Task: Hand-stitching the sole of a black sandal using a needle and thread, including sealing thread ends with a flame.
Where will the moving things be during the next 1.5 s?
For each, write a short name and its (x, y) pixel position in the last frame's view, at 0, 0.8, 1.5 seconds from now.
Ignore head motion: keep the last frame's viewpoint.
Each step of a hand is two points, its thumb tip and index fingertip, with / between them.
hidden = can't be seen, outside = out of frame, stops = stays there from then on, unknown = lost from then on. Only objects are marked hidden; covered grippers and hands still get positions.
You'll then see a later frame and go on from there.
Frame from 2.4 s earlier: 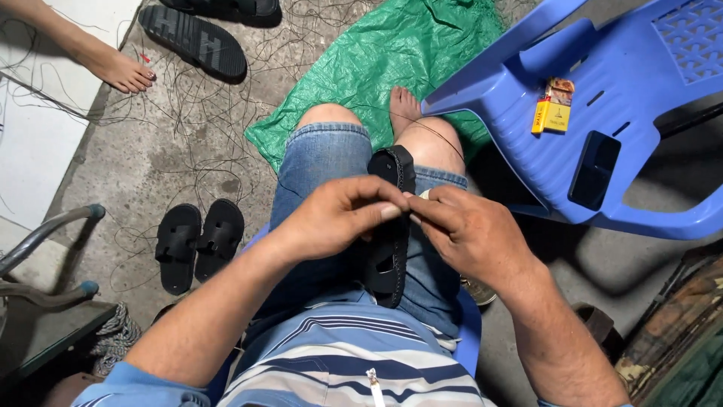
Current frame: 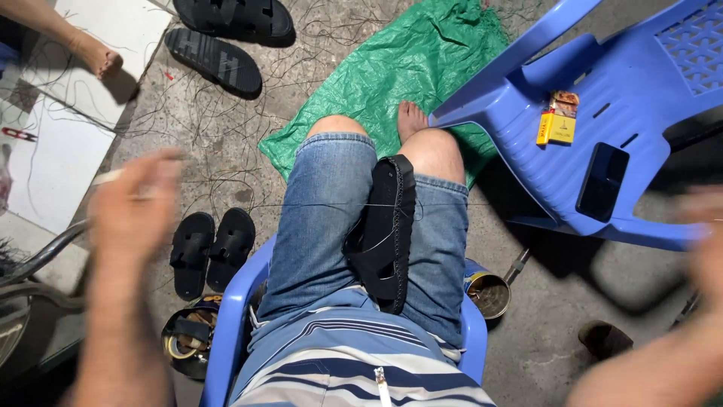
black stitching thread: (401, 205) (425, 201) (422, 215)
left hand: (176, 165)/(182, 153) (378, 236)/(383, 246) (414, 242)/(424, 209)
right hand: (698, 221)/(680, 212) (427, 205)/(425, 200) (427, 218)/(435, 221)

